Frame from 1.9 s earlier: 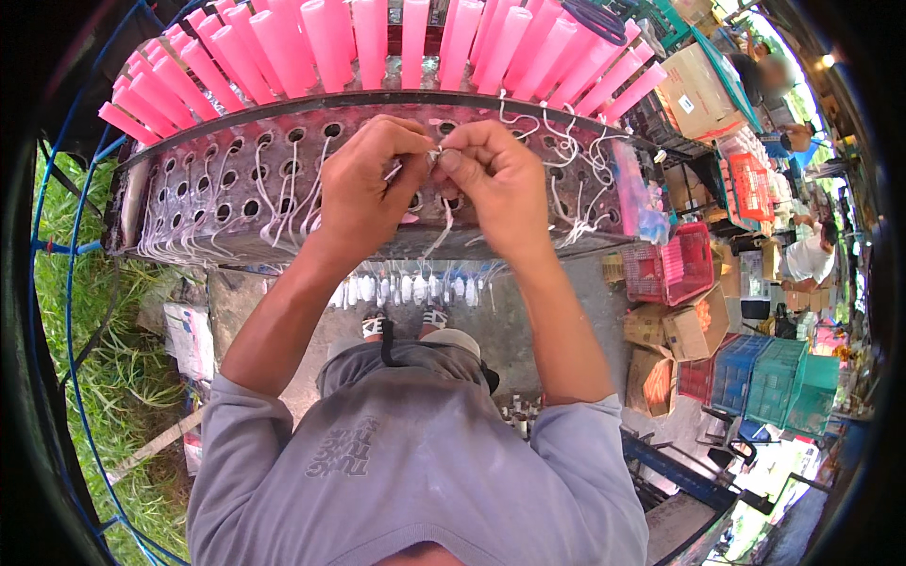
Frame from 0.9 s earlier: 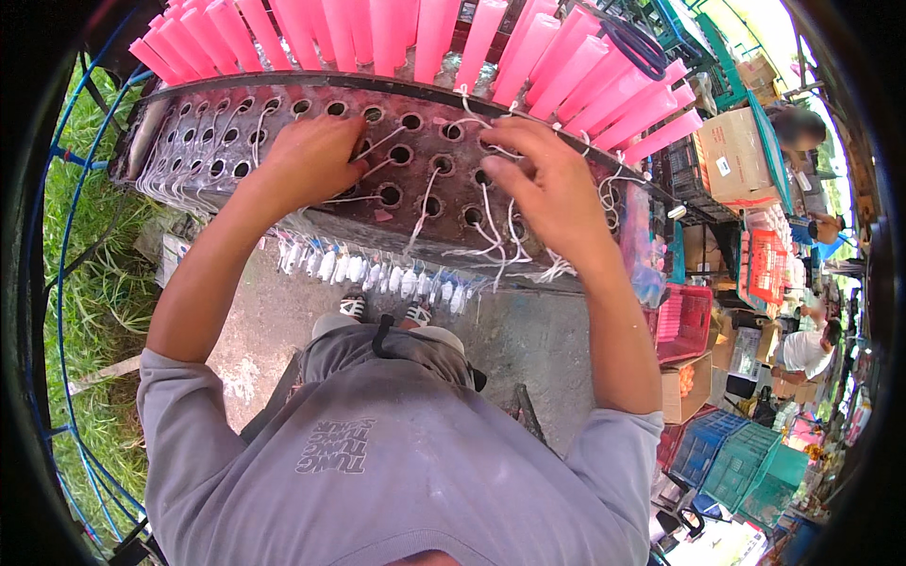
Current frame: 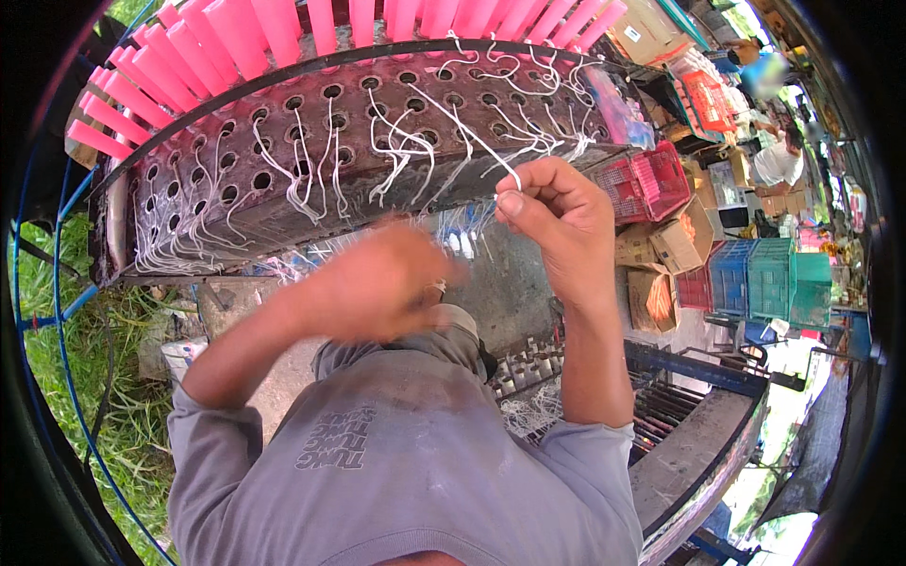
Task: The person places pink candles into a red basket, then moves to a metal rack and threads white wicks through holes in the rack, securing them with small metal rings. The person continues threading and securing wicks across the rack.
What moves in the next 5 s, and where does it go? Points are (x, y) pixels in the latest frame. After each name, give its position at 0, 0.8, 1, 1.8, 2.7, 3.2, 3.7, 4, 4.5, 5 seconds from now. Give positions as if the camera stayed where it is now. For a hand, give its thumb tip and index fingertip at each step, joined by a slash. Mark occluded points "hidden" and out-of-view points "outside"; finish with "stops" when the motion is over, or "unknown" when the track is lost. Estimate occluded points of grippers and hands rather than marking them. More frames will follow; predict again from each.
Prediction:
white wick string: (474, 139) (427, 95) (452, 66) (422, 71) (425, 86) (425, 86) (425, 86) hidden hidden hidden
white wick string: (385, 125) hidden hidden hidden (384, 168) (316, 220) (366, 125) (374, 56) (389, 75) (402, 77)
white wick string: hidden hidden hidden hidden (315, 145) (315, 145) hidden hidden hidden (321, 118)
left hand: (445, 322)/(459, 272) (419, 109)/(409, 96) (439, 89)/(439, 78) (367, 118)/(372, 105) (380, 245)/(397, 258) (303, 229)/(296, 223) (361, 137)/(356, 117) (349, 33)/(341, 33) (323, 113)/(334, 106) (308, 96)/(303, 93)
right hand: (501, 198)/(505, 188) (433, 100)/(430, 100) (451, 73)/(440, 81) (435, 115)/(430, 107) (428, 239)/(429, 227) (323, 230)/(333, 216) (375, 122)/(374, 126) (397, 66)/(392, 56) (437, 91)/(410, 82) (316, 149)/(333, 142)

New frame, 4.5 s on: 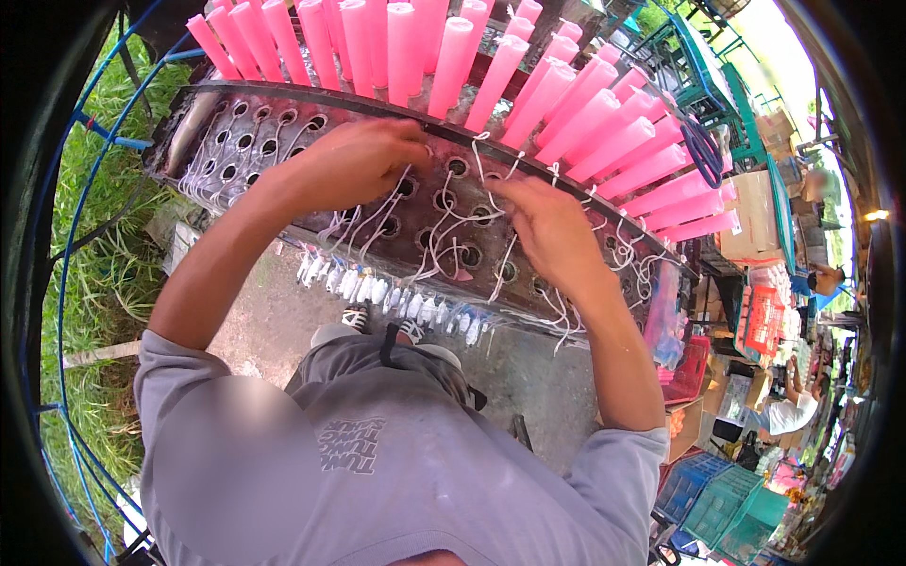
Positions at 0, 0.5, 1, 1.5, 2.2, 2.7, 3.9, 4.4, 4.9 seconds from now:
white wick string: hidden (394, 175) (348, 237) (342, 213) (429, 131) (415, 158) (428, 168) (428, 168) hidden
white wick string: (297, 200) (297, 200) (297, 200) (297, 200) hidden hidden (229, 221) (296, 173) (392, 126)
left hand: (399, 170)/(413, 169) (396, 146)/(395, 138) (341, 254)/(340, 283) (327, 219)/(321, 208) (428, 96)/(422, 87) (359, 176)/(371, 165) (247, 242)/(246, 232) (298, 181)/(293, 168) (381, 75)/(379, 66)
right hand: (511, 212)/(493, 188) (368, 208)/(390, 207) (349, 293)/(340, 286) (341, 218)/(350, 209) (430, 157)/(423, 145) (416, 191)/(426, 187) (249, 251)/(254, 244) (308, 184)/(314, 184) (416, 157)/(403, 139)

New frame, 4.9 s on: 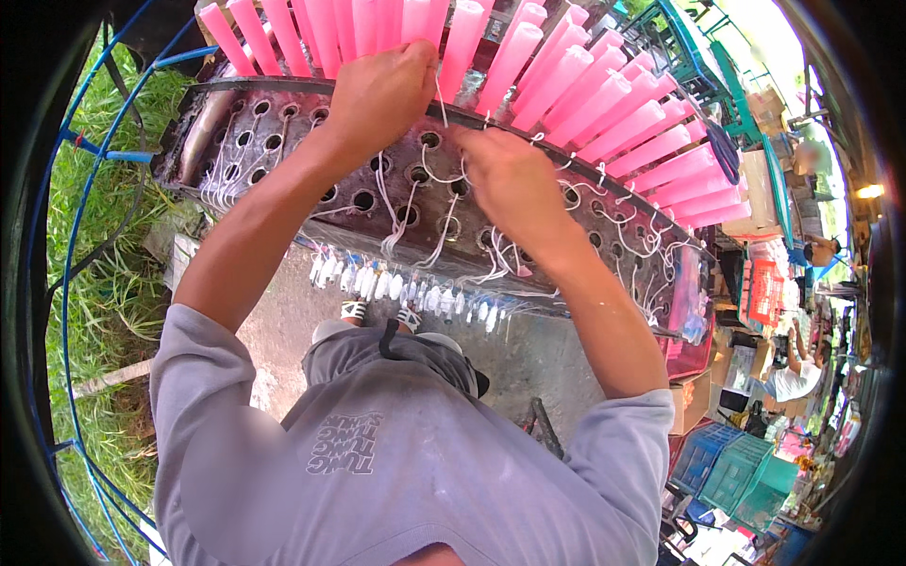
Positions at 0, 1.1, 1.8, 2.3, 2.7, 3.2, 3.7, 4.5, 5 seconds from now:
white wick string: (446, 125) (419, 142) (419, 142) hidden hidden hidden hidden hidden hidden
white wick string: hidden (396, 205) (317, 168) (410, 108) (406, 143) (397, 135) (397, 135) (397, 135) hidden
white wick string: hidden hidden hidden hidden hidden (328, 138) (320, 141) (259, 207) (293, 145)
left hand: (428, 72)/(424, 61) (373, 167)/(373, 171) (300, 179)/(295, 173) (383, 78)/(382, 71) (375, 101)/(364, 96) (347, 116)/(340, 123) (339, 109)/(330, 126) (268, 230)/(275, 235) (296, 152)/(281, 146)
right hand: (473, 157)/(458, 139) (375, 248)/(388, 243) (324, 168)/(329, 166) (417, 119)/(422, 112) (439, 163)/(423, 146) (319, 156)/(343, 158) (308, 165)/(349, 168) (269, 260)/(261, 251) (304, 147)/(313, 138)

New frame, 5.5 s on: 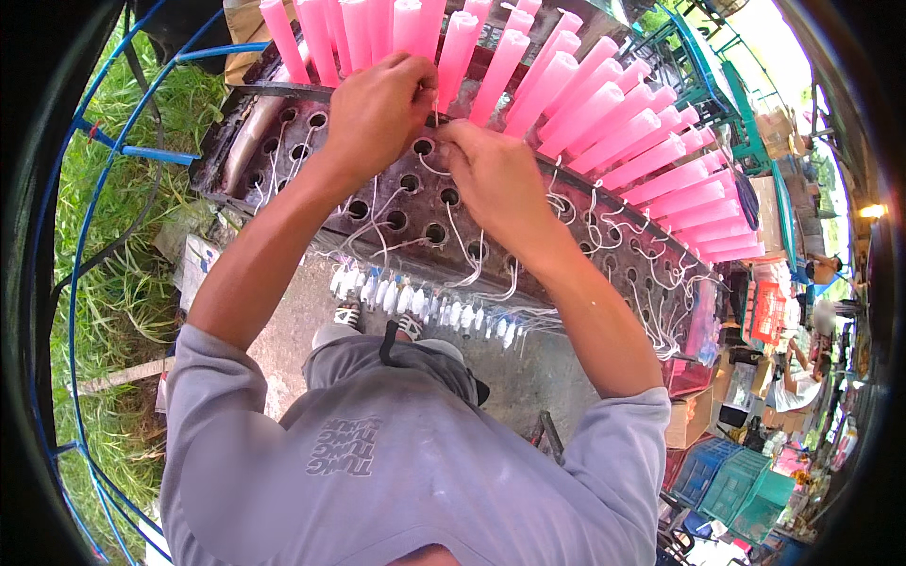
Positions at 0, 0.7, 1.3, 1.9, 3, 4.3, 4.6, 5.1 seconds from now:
white wick string: (436, 125) (438, 150) (438, 150) (438, 150) hidden hidden hidden hidden
white wick string: hidden (380, 168) (279, 265) (301, 215) (412, 158) (390, 141) (390, 141) hidden
white wick string: (341, 164) (341, 164) (341, 164) (341, 164) hidden (256, 218) (312, 175) (361, 127)
left hand: (429, 89)/(422, 81) (384, 143)/(389, 127) (291, 275)/(302, 300) (301, 215)/(287, 212) (347, 165)/(362, 156) (259, 214)/(249, 206) (300, 187)/(300, 174) (342, 100)/(346, 80)
right hand: (447, 153)/(445, 140) (361, 204)/(374, 203) (301, 331)/(296, 320) (315, 217)/(327, 208) (450, 173)/(436, 159) (269, 220)/(282, 208) (321, 184)/(329, 176) (386, 169)/(378, 145)

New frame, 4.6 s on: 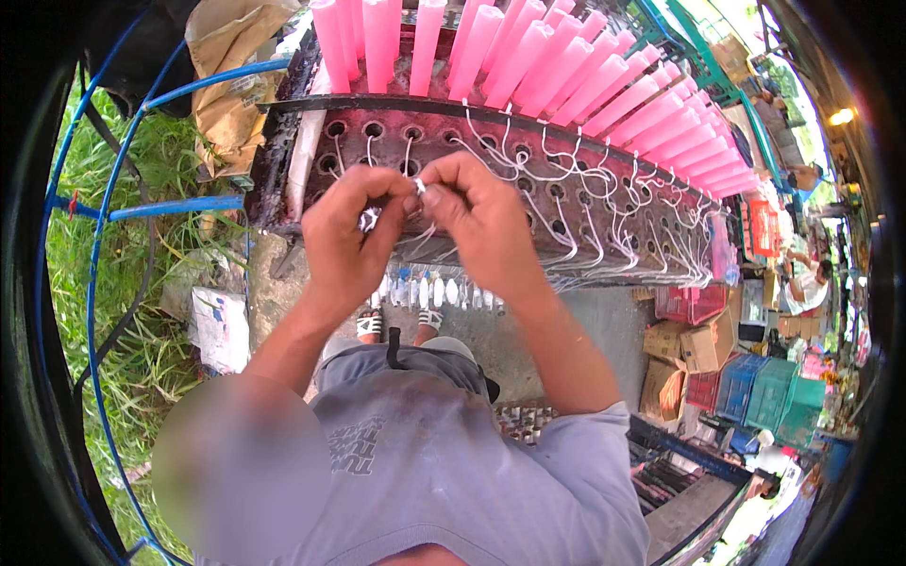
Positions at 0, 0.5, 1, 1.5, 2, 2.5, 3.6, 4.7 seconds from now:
white wick string: (419, 185) (427, 131) (441, 127) (441, 127) (441, 127) (441, 127) hidden hidden
white wick string: (408, 153) (391, 151) (378, 150) (371, 219) (304, 269) (351, 217) (380, 116) (380, 116)
white wick string: (369, 151) (369, 151) (369, 151) (369, 151) (369, 151) (369, 151) (349, 166) (300, 247)
left hand: (396, 200)/(401, 186) (398, 105)/(395, 84) (365, 136)/(366, 124) (345, 254)/(356, 277) (289, 295)/(292, 288) (329, 231)/(321, 219) (336, 153)/(353, 130) (301, 284)/(300, 278)
right hand: (427, 193)/(429, 184) (458, 169)/(439, 146) (364, 181)/(385, 175) (388, 282)/(399, 270) (302, 305)/(306, 292) (337, 219)/(347, 209) (357, 186)/(374, 175) (315, 310)/(310, 299)

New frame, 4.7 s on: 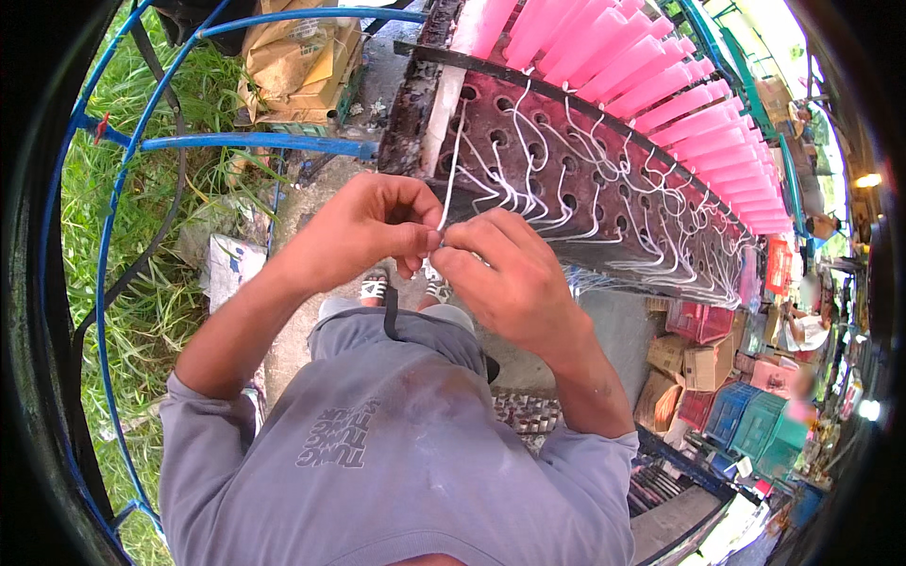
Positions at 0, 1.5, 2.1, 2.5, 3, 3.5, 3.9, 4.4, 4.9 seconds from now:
white wick string: (447, 205) (493, 101) hidden hidden hidden hidden hidden hidden hidden
long flat metal bar: hidden hidden hidden hidden (307, 224) (362, 201) (361, 187) (486, 271) (683, 227)
left hand: (436, 244)/(432, 237) (477, 49)/(476, 32) (591, 236)/(636, 208) (625, 313)/(618, 306) (331, 276)/(319, 265) (262, 283)/(257, 272) (300, 280)/(295, 270) (311, 257)/(301, 236) (538, 196)/(565, 167)
right hand: (450, 274)/(449, 262) (518, 121)/(506, 105) (650, 260)/(655, 246) (627, 309)/(635, 292) (333, 232)/(329, 219) (368, 200)/(375, 193) (344, 199)/(350, 190) (478, 242)/(486, 226) (682, 248)/(700, 231)

